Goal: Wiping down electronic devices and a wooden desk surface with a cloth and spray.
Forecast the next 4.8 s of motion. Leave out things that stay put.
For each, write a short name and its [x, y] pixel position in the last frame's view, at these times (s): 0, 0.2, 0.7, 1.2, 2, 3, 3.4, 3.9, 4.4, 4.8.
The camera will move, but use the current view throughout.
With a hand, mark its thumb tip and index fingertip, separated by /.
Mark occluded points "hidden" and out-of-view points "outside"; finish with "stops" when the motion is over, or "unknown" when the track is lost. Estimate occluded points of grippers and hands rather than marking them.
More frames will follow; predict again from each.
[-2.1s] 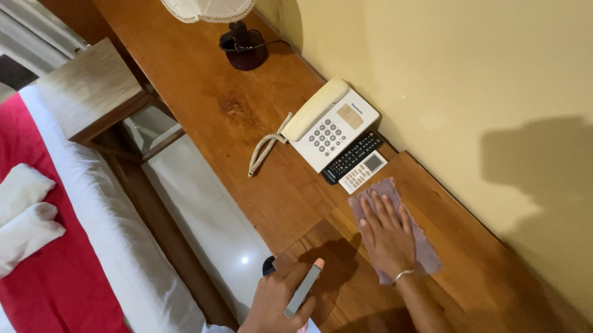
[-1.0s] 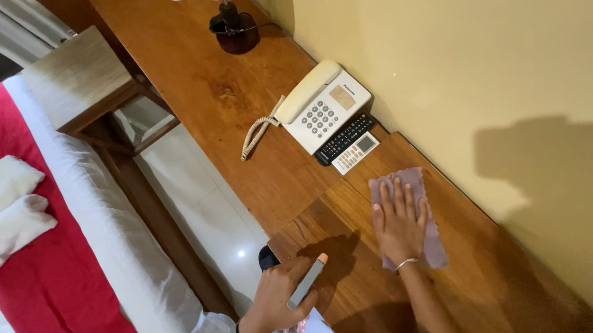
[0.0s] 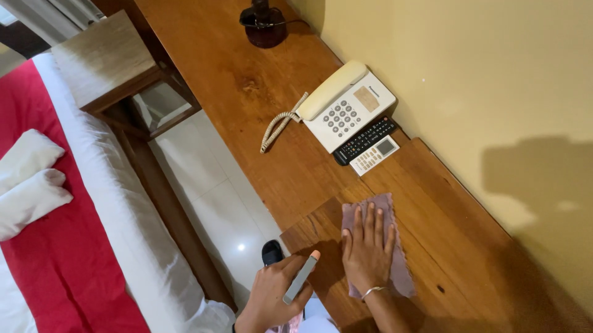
purple cleaning cloth: [376, 246] [353, 243] [357, 278] [339, 247] [305, 191] [316, 181] [282, 179] [247, 169] [240, 127] [242, 117]
pink spray bottle with grey trigger head: [296, 293] [294, 293] [286, 288] [258, 258] [231, 205] [195, 180] [188, 175] [177, 162] [158, 106] [161, 53]
left hand: [305, 290]/[308, 263] [304, 287]/[306, 259] [299, 280]/[300, 263] [270, 252]/[273, 240] [243, 202]/[252, 188] [204, 175]/[215, 169] [199, 169]/[211, 161] [186, 155]/[198, 147] [164, 101]/[178, 91] [167, 50]/[176, 31]
right hand: [346, 234]/[361, 208] [319, 235]/[327, 208] [324, 282]/[328, 255] [312, 236]/[324, 212] [280, 190]/[291, 156] [307, 159]/[326, 154] [265, 159]/[285, 146] [223, 163]/[223, 151] [225, 118]/[226, 101] [245, 103]/[245, 98]

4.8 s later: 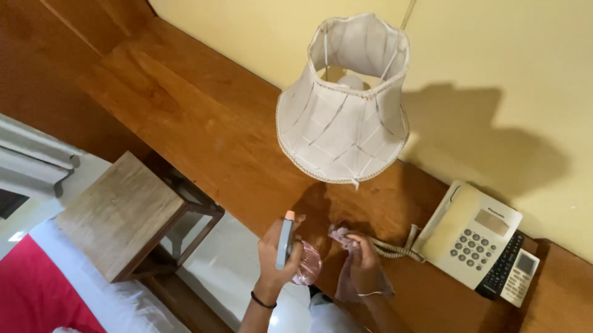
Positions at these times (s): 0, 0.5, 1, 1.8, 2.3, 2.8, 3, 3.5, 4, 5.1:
purple cleaning cloth: [357, 263] [406, 192] [411, 182] [444, 206] [470, 229] [462, 233] [461, 227] [479, 246] [403, 296] [297, 211]
pink spray bottle with grey trigger head: [293, 252] [265, 170] [269, 150] [302, 160] [327, 164] [326, 167] [325, 166] [316, 171] [268, 241] [232, 262]
table lamp with cream shade: [343, 109] [345, 120] [346, 122] [382, 142] [409, 152] [409, 157] [406, 153] [412, 152] [415, 164] [415, 164]
left hand: [296, 243]/[301, 219] [287, 152]/[273, 133] [294, 126]/[279, 124] [331, 138]/[314, 130] [356, 149]/[336, 140] [357, 149]/[340, 137] [355, 151]/[335, 138] [344, 155]/[333, 126] [285, 234]/[293, 220] [243, 255]/[246, 241]
right hand: [354, 245]/[348, 237] [408, 149]/[413, 137] [406, 151]/[405, 123] [444, 174]/[444, 145] [475, 200]/[480, 170] [474, 207]/[480, 178] [470, 198]/[474, 173] [517, 219]/[510, 205] [418, 270]/[402, 276] [276, 211]/[270, 200]

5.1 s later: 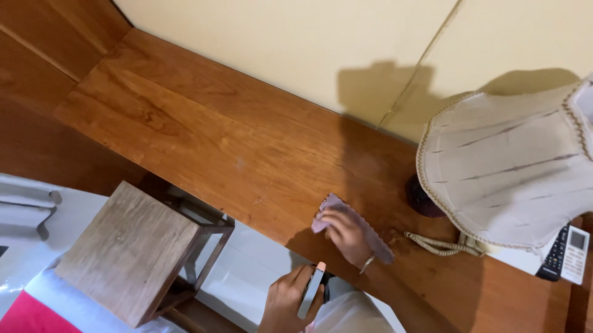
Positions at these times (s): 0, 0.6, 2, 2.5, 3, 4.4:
purple cleaning cloth: [352, 227] [349, 238] [351, 226] [374, 203] [375, 199] [393, 173]
pink spray bottle with grey trigger head: [309, 298] [316, 288] [311, 259] [321, 249] [318, 251] [325, 229]
left hand: [318, 288]/[318, 273] [323, 274]/[324, 257] [325, 257]/[323, 231] [333, 244]/[330, 228] [331, 245]/[328, 222] [337, 226]/[332, 213]
right hand: [327, 229]/[321, 220] [354, 240]/[354, 234] [322, 231]/[318, 204] [348, 193]/[356, 171] [354, 188]/[357, 171] [375, 156]/[393, 144]

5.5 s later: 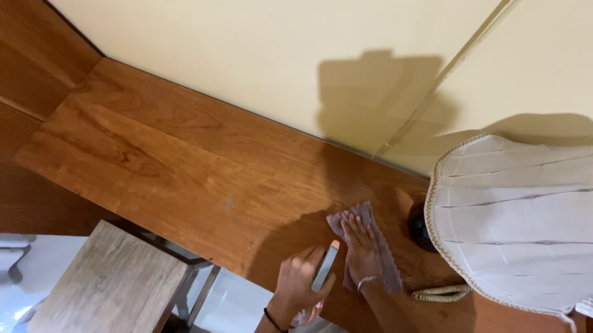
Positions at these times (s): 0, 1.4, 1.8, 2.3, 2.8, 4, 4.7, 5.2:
purple cleaning cloth: [365, 248] [349, 259] [320, 238] [272, 244] [310, 267] [260, 216] [271, 253] [218, 236]
pink spray bottle with grey trigger head: [317, 282] [284, 302] [268, 302] [248, 307] [262, 297] [207, 286] [201, 275] [193, 276]
left hand: [330, 273]/[325, 259] [296, 288]/[288, 268] [281, 288]/[272, 265] [260, 291]/[256, 270] [273, 283]/[266, 256] [218, 272]/[216, 254] [211, 259]/[207, 240] [201, 263]/[201, 242]
right hand: [352, 241]/[344, 219] [322, 254]/[324, 228] [295, 232]/[302, 207] [244, 253]/[240, 230] [281, 287]/[280, 266] [233, 218]/[231, 198] [248, 270]/[232, 249] [196, 252]/[181, 231]

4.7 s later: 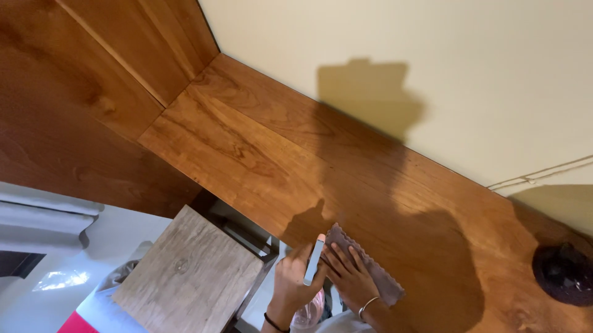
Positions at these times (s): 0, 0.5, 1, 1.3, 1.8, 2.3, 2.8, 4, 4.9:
purple cleaning cloth: [361, 266] [311, 241] [347, 241] [354, 242] [339, 204] [371, 193] [384, 236] [428, 222] [458, 211]
pink spray bottle with grey trigger head: [310, 280] [304, 280] [309, 276] [320, 267] [328, 252] [331, 250] [343, 254] [381, 249] [414, 245]
left hand: [321, 266]/[315, 246] [311, 268]/[310, 246] [318, 264]/[315, 246] [330, 256]/[324, 230] [338, 239]/[337, 226] [341, 237]/[340, 220] [357, 242]/[352, 229] [396, 239]/[391, 227] [429, 235]/[425, 224]
right hand: [333, 279]/[321, 256] [287, 253]/[277, 231] [319, 247]/[316, 223] [329, 253]/[331, 248] [312, 205]/[311, 182] [348, 186]/[355, 163] [357, 229]/[365, 202] [403, 210]/[412, 188] [441, 197]/[442, 175]

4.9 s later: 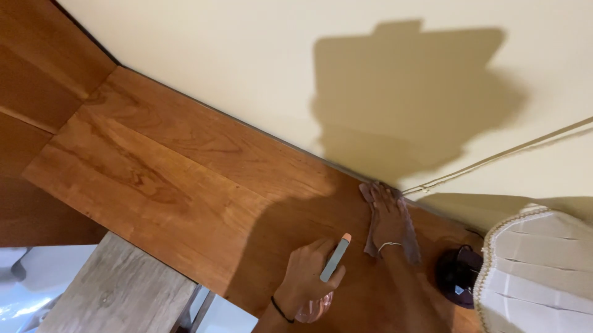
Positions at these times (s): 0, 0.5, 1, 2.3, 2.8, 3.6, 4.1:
purple cleaning cloth: [390, 223] [361, 261] [389, 273] [384, 251] [343, 209] [315, 222] [320, 186]
pink spray bottle with grey trigger head: [324, 278] [330, 272] [298, 267] [278, 266] [267, 259] [263, 258] [246, 256]
left hand: [340, 267]/[337, 253] [345, 261]/[343, 243] [311, 238]/[303, 238] [296, 240]/[292, 246] [282, 244]/[284, 236] [273, 247]/[277, 230] [257, 250]/[260, 231]
right hand: [375, 209]/[375, 186] [339, 263]/[342, 233] [367, 255]/[379, 234] [368, 229]/[387, 213] [326, 188]/[342, 172] [287, 231]/[285, 206] [297, 176]/[304, 155]

